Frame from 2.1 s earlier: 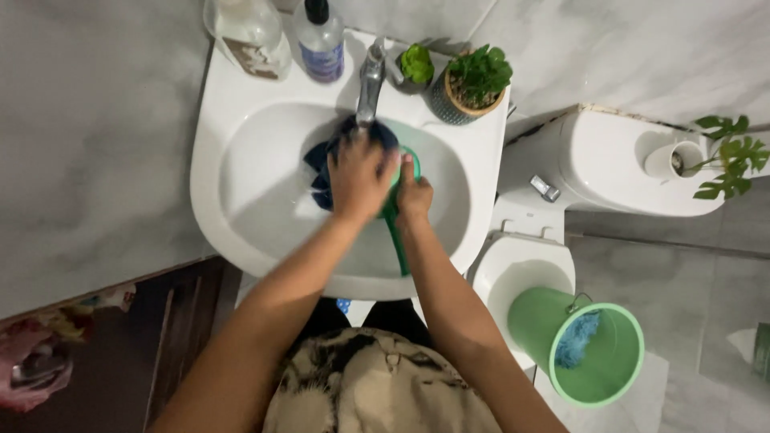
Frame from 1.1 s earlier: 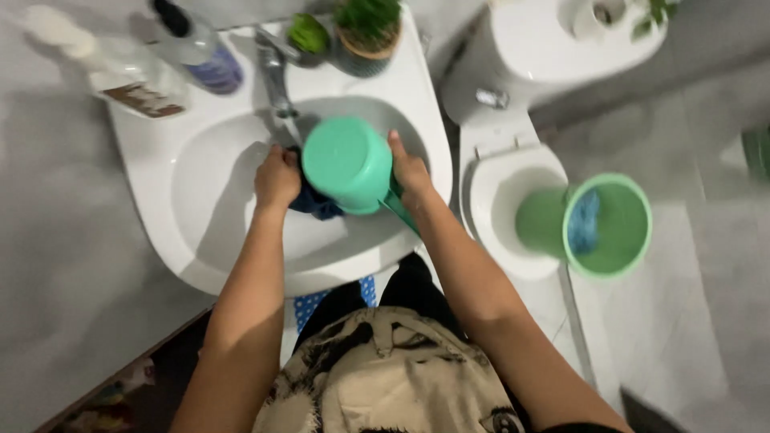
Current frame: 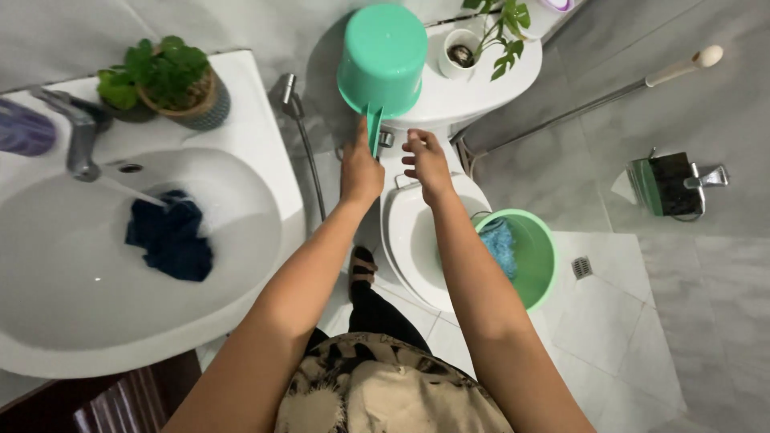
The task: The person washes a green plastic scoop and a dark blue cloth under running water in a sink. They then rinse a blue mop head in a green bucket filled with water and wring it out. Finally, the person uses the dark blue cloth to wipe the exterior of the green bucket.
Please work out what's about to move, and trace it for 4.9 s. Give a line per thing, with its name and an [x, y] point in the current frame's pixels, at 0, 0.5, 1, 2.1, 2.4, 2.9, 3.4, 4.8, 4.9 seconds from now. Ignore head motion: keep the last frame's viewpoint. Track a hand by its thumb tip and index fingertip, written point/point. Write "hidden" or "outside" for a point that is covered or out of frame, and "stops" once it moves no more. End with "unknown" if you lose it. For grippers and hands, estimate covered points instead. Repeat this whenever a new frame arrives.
green plastic scoop: [381, 66] [391, 64] [405, 62] [382, 73] [384, 71] [381, 77] [381, 142] stops
dark blue cloth: [170, 236] [170, 236] [170, 236] [170, 236] [170, 236] [170, 236] [170, 236] [152, 273] [136, 288]
small plant in white pot: [461, 54] [461, 54] [461, 54] [461, 54] [444, 48] [443, 49] [461, 55] stops
left hand: [373, 160]/[364, 120] [384, 163]/[376, 128] [367, 177]/[357, 150] [394, 163]/[390, 159] [393, 174]/[384, 161] [386, 166]/[385, 160] [359, 153]/[362, 146] [191, 221]/[179, 222] [197, 230]/[185, 231]
right hand: [412, 133]/[410, 132] [400, 160]/[414, 128] [416, 147]/[423, 131] [428, 105]/[449, 89] [420, 84]/[458, 74] [423, 81]/[453, 66] [445, 114]/[452, 90] [177, 210]/[214, 206] [196, 210]/[221, 226]

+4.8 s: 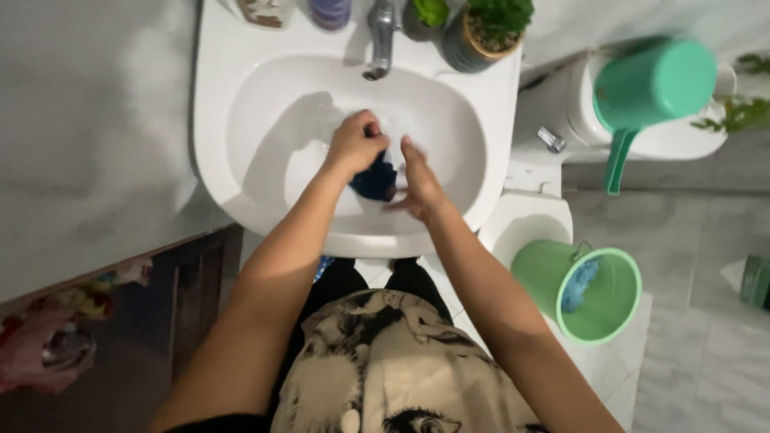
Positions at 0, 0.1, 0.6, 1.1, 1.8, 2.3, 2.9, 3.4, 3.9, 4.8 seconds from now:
dark blue cloth: [375, 174] [396, 184] [446, 208] [459, 229] [426, 238] [428, 228] [494, 166] [505, 153] stops
chrome bidet sprayer: [561, 91] [561, 91] [561, 91] [561, 91] [561, 91] [561, 91] [510, 112] [509, 97] [586, 198] [593, 356]
left hand: [389, 144]/[378, 140] [415, 157]/[402, 152] [410, 157]/[385, 151] [464, 203]/[445, 198] [418, 187]/[419, 195] [426, 200]/[424, 198] [493, 174]/[446, 137] [484, 169]/[452, 125] [540, 230]/[566, 199] [576, 356]/[564, 330]
right hand: [410, 131]/[415, 142] [427, 140]/[407, 162] [438, 192]/[428, 168] [461, 178]/[416, 190] [416, 202]/[434, 206] [499, 173]/[496, 172] [496, 129]/[500, 106] [491, 105]/[500, 87] [558, 204]/[567, 190] [581, 336]/[572, 344]

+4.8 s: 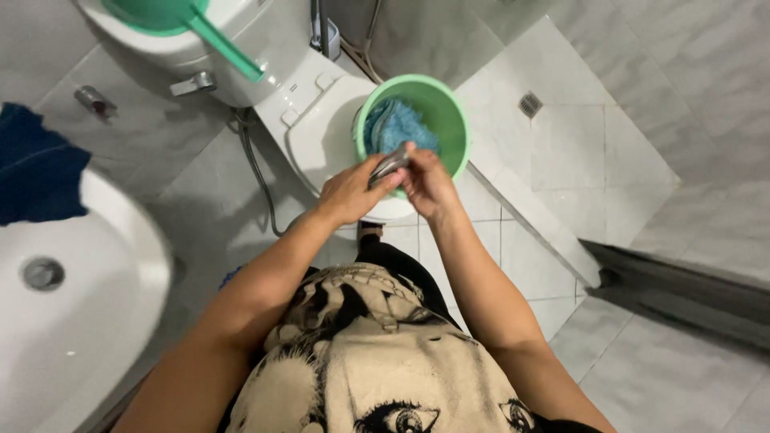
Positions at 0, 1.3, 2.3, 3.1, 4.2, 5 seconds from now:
chrome bidet sprayer: [389, 167] [369, 131] [391, 109] [397, 108] [397, 104] [402, 109]
light blue mop head: [399, 130] [399, 130] [419, 138] [427, 130] [423, 132] [427, 116]
left hand: [394, 178]/[387, 160] [375, 137]/[365, 146] [395, 132]/[390, 145] [401, 126]/[394, 146] stops
right hand: [415, 140]/[419, 154] [407, 175]/[407, 170] [405, 169]/[410, 159] [405, 168]/[409, 152] [410, 161]/[411, 143] [388, 159]/[392, 135]

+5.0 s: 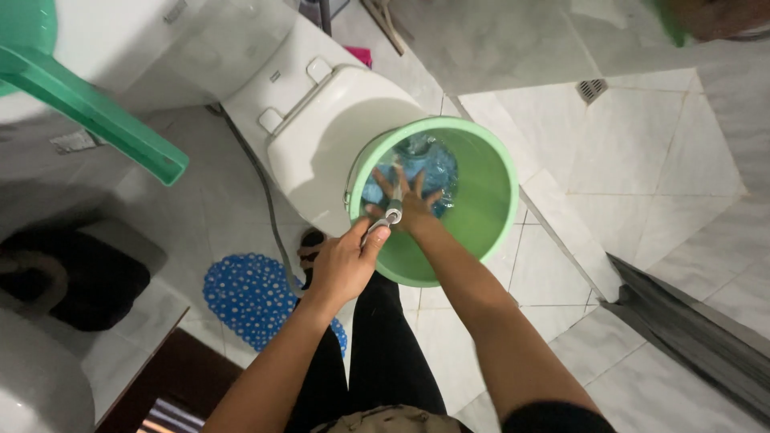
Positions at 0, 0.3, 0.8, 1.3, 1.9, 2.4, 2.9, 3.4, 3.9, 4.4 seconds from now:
chrome bidet sprayer: [385, 220] [380, 224] [381, 221] [215, 255] [6, 236] outside outside hidden hidden hidden
light blue mop head: [421, 178] [420, 175] [406, 188] [406, 188] [406, 188] [406, 188] [406, 188] [398, 184] [391, 180] [395, 190]
left hand: [388, 229]/[376, 228] [385, 232]/[374, 236] [389, 229]/[375, 220] [229, 249]/[219, 245] [19, 211]/outside [1, 188]/outside outside [164, 222]/[135, 220] [398, 201]/[374, 170] [372, 207]/[358, 181]
right hand: [371, 207]/[376, 171] [401, 200]/[406, 191] [413, 224]/[416, 219] [323, 207]/[336, 163] [348, 237]/[329, 204] [261, 225]/[236, 180] [121, 247]/[73, 232] [230, 241]/[197, 235] [395, 225]/[402, 177] [384, 216]/[395, 199]

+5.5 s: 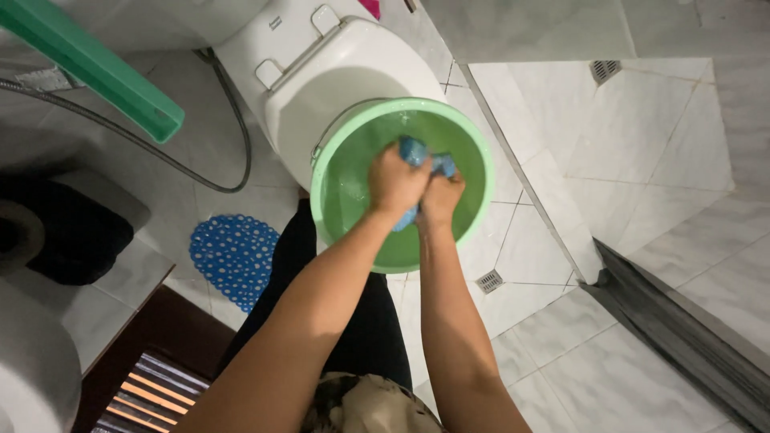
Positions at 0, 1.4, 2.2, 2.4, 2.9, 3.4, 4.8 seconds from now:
light blue mop head: [421, 174] [401, 202] [396, 165] [390, 165] [397, 178] [408, 176] [419, 202]
left hand: [434, 163]/[421, 163] [447, 256]/[462, 228] [384, 170]/[375, 136] [365, 169]/[361, 157] [407, 245]/[416, 233] [445, 192]/[431, 178] [432, 295]/[434, 288]
right hand: [431, 162]/[427, 170] [430, 157]/[428, 158] [380, 184]/[419, 155] [371, 187]/[408, 157] [422, 150]/[398, 170] [424, 169]/[414, 164] [443, 181]/[407, 185]

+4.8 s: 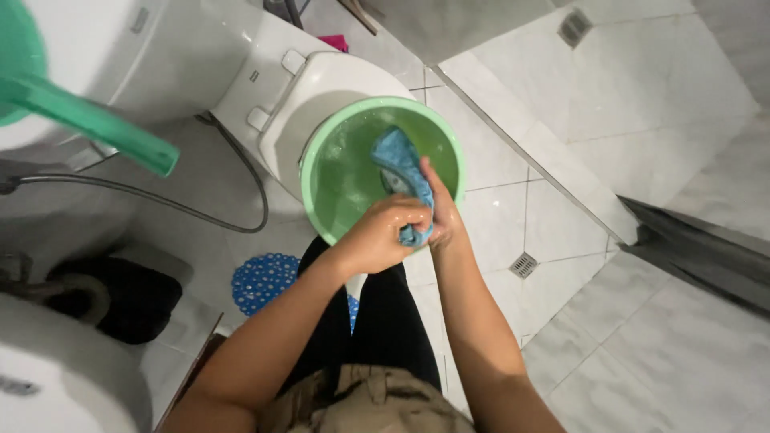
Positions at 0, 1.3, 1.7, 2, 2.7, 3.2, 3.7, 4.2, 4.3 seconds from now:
light blue mop head: [403, 180] [413, 187] [436, 192] [422, 223] [405, 208] [345, 207] [276, 205] [262, 287] [239, 285]
left hand: [419, 243]/[416, 234] [419, 196]/[410, 167] [416, 113]/[432, 125] [461, 167]/[474, 155] [412, 203]/[409, 207] [397, 184]/[398, 183] [215, 195]/[207, 169] [202, 277]/[180, 256] [185, 291]/[148, 269]
right hand: [422, 161]/[396, 174] [472, 140]/[444, 132] [448, 232]/[462, 213] [407, 281]/[385, 302] [309, 256]/[313, 264] [326, 231]/[325, 239] [326, 230]/[319, 147] [277, 283]/[253, 238] [264, 265]/[249, 223]

